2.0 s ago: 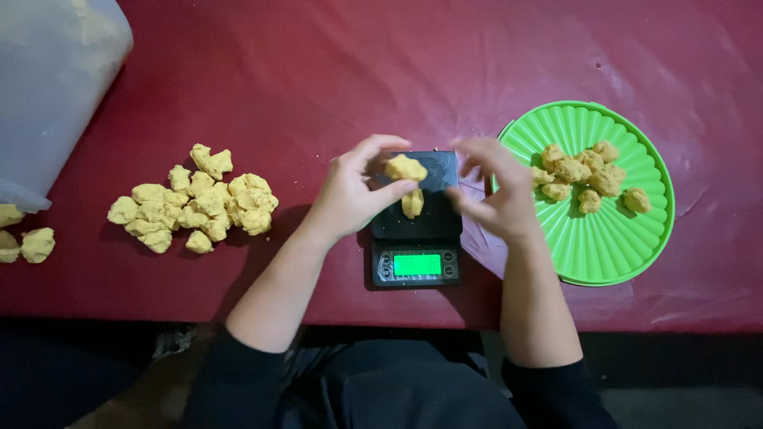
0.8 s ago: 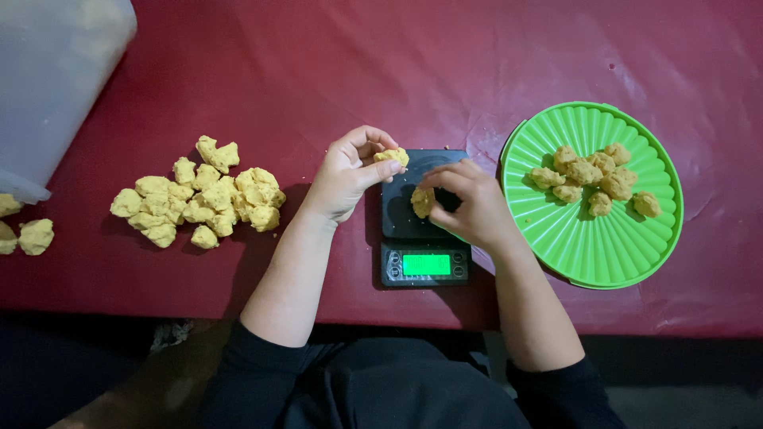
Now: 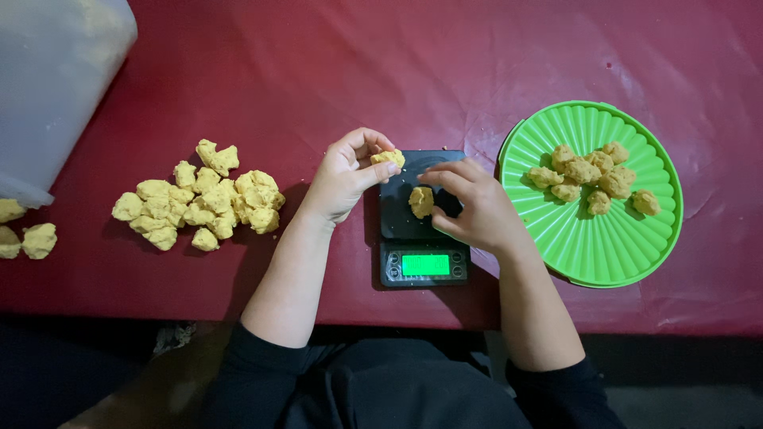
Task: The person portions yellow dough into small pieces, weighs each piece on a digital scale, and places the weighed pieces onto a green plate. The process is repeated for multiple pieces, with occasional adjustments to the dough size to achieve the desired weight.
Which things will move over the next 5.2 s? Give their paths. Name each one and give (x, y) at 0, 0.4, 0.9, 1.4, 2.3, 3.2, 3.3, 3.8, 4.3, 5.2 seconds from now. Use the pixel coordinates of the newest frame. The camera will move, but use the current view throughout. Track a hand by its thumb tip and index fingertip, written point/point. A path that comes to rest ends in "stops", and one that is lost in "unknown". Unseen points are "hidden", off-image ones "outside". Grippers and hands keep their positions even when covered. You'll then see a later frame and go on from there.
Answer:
yellow dough piece: (421, 201) (421, 202) (423, 205) (421, 203) (419, 208) (684, 180) (672, 189) (619, 230) stops
yellow dough piece: (389, 160) (386, 172) (395, 191) (373, 165) (370, 165) (408, 200) (412, 204) (434, 224) stops
yellow dough lump: (265, 197) (265, 197) (265, 197) (265, 197) (265, 197) (265, 197) (265, 197) (265, 197) (274, 199) (405, 193)
left hand: (398, 167)/(393, 145) (402, 180)/(409, 164) (422, 208)/(420, 188) (393, 171)/(391, 156) (390, 171)/(391, 156) (455, 212)/(442, 202) (447, 204)/(443, 195) (285, 238)/(268, 182) (284, 217)/(290, 192) (435, 208)/(430, 183)
right hand: (432, 208)/(420, 181) (414, 199)/(413, 187) (422, 203)/(420, 195) (426, 206)/(417, 189) (422, 220)/(405, 197) (717, 164)/(690, 159) (698, 183)/(683, 184) (662, 185)/(672, 181) (633, 163)/(649, 150) (435, 206)/(429, 188)

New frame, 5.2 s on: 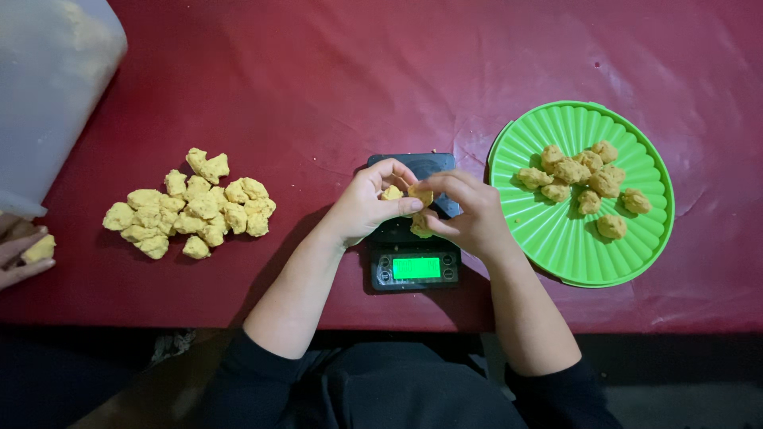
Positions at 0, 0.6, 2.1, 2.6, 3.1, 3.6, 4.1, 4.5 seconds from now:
yellow dough piece: (422, 226) (422, 226) (421, 200) stops
yellow dough lump: (392, 194) (391, 191) (377, 179) (382, 186) (387, 199) (380, 182) (386, 189) (384, 189)
left hand: (424, 208)/(418, 183) (408, 204)/(410, 180) (393, 187)/(393, 164) (404, 195)/(402, 168) (421, 210)/(416, 192) (401, 185)/(396, 171) (408, 197)/(404, 179) (406, 196)/(403, 179)
right hand: (423, 206)/(416, 188) (431, 201)/(432, 184) (419, 224)/(416, 182) (439, 190)/(440, 169) (415, 210)/(416, 198) (436, 192)/(430, 176) (432, 200)/(426, 178) (415, 219)/(417, 180)

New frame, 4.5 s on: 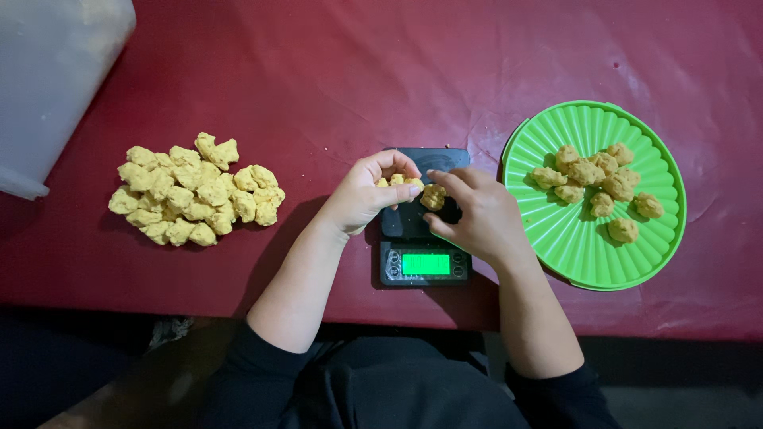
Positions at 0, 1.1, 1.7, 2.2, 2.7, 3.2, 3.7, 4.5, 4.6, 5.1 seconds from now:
yellow dough piece: (434, 197) (434, 196) (432, 199) (479, 186) (556, 181) (614, 193) (582, 207) stops
yellow dough lump: (399, 182) (398, 182) (394, 180) (396, 180) (395, 180) (398, 182) (407, 193) (392, 178) (396, 178) (414, 193)
left hand: (420, 190)/(417, 173) (418, 193)/(413, 176) (415, 190)/(410, 172) (414, 190)/(409, 173) (415, 193)/(410, 174) (417, 191)/(409, 179) (412, 207)/(428, 171) (398, 184)/(403, 148) (403, 190)/(409, 155) (427, 207)/(423, 181)
right hand: (428, 214)/(433, 175) (445, 190)/(437, 183) (426, 213)/(422, 177) (475, 177)/(478, 166) (551, 158)/(553, 170) (680, 167)/(639, 168) (427, 213)/(426, 176) (450, 188)/(437, 180) (438, 196)/(432, 183) (421, 203)/(416, 187)

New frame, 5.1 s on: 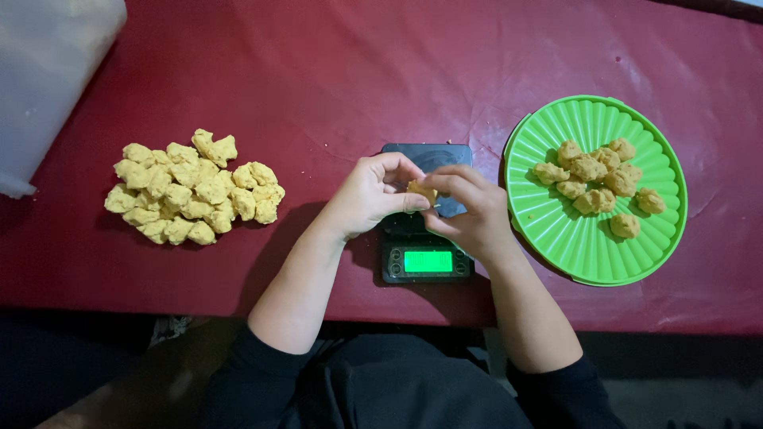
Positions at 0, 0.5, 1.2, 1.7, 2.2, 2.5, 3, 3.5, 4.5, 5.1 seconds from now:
yellow dough lump: (416, 191) (392, 156) (391, 155) (392, 157) (402, 168) (405, 193) (396, 175) (393, 172) (392, 171) (332, 162)
yellow dough piece: (418, 196) (419, 194) (420, 193) (420, 193) (420, 193) (420, 194) (420, 195) (419, 197) (548, 182) hidden
left hand: (429, 205)/(425, 179) (407, 167)/(400, 145) (406, 166)/(397, 144) (405, 168)/(397, 146) (412, 182)/(410, 159) (416, 207)/(419, 187) (406, 187)/(406, 166) (405, 184)/(404, 160) (405, 182)/(402, 159) (344, 169)/(359, 152)
right hand: (423, 202)/(419, 185) (424, 198)/(420, 180) (448, 182)/(445, 173) (421, 206)/(416, 177) (433, 191)/(430, 165) (420, 197)/(415, 195) (432, 184)/(427, 180) (417, 213)/(410, 176) (560, 142)/(553, 179) (579, 130)/(590, 118)

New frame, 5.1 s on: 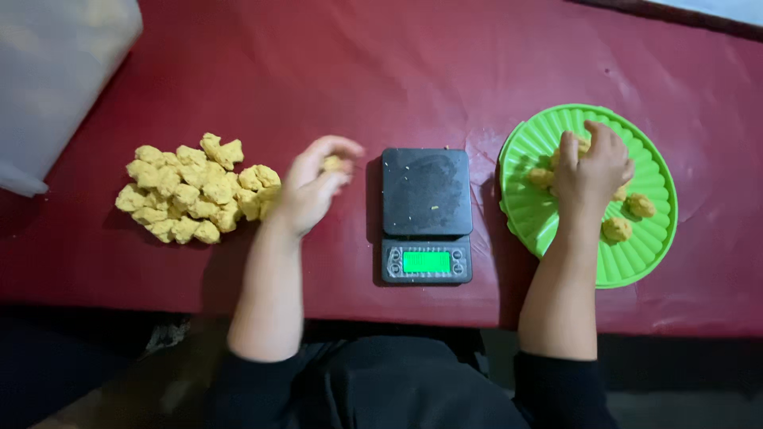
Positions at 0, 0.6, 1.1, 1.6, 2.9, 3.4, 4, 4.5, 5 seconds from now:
yellow dough lump: (335, 164) (238, 256) (299, 230) hidden hidden hidden hidden hidden hidden
handful of yellow dough lumps: (260, 191) (252, 200) (315, 220) (363, 182) (344, 172) (277, 139) (351, 164) (368, 162) (360, 159)
yellow dough piece: hidden hidden hidden (438, 166) (420, 187) stops
left hand: (347, 171)/(361, 155) (271, 243)/(249, 230) (338, 239)/(312, 215) (374, 173)/(374, 160) (357, 171)/(365, 160) (269, 133)/(282, 120) (351, 152)/(362, 143) (353, 148)/(382, 127) (337, 142)/(380, 130)
right hand: (571, 136)/(582, 126) (259, 195)/(243, 160) (319, 232)/(307, 204) (429, 181)/(446, 148) (391, 179)/(394, 154) (318, 251)/(309, 238) (427, 189)/(417, 173) (387, 199)/(381, 191) (373, 194)/(387, 183)

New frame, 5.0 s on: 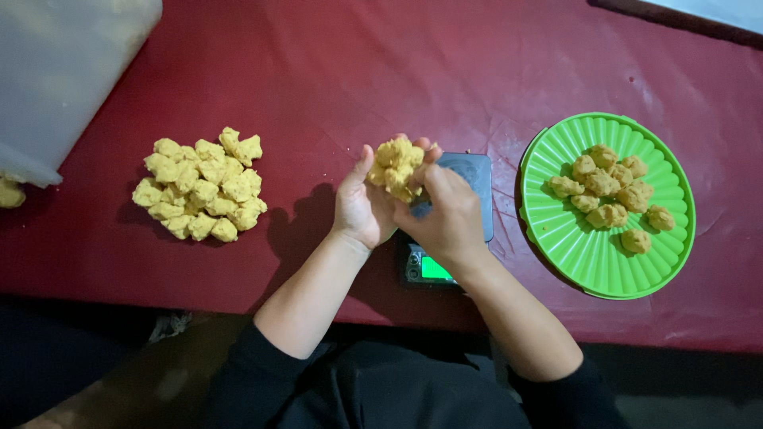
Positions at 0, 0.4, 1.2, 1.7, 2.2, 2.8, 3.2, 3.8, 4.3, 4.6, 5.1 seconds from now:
handful of yellow dough lumps: (397, 166) (390, 172) (384, 164) (376, 157) (356, 148) (384, 165) (391, 167) (401, 175) (406, 179) (400, 172) (401, 175)
yellow dough piece: hidden (423, 187) (444, 231) (437, 211) (375, 211) (375, 211) hidden hidden hidden hidden hidden
left hand: (365, 144)/(409, 133) (400, 160)/(409, 155) (394, 159)/(393, 144) (381, 149)/(379, 138) (369, 138)/(357, 133) (409, 173)/(395, 146) (415, 179)/(401, 150) (431, 189)/(419, 161) (433, 196)/(425, 163) (421, 185)/(412, 154) (423, 188)/(414, 158)
right hand: (399, 199)/(416, 189) (452, 172)/(459, 159) (429, 190)/(429, 164) (431, 221)/(427, 199) (396, 180)/(403, 153) (455, 178)/(460, 165) (455, 185)/(446, 166) (430, 192)/(429, 180) (446, 192)/(450, 185) (456, 186)/(455, 186) (472, 179)/(469, 181)

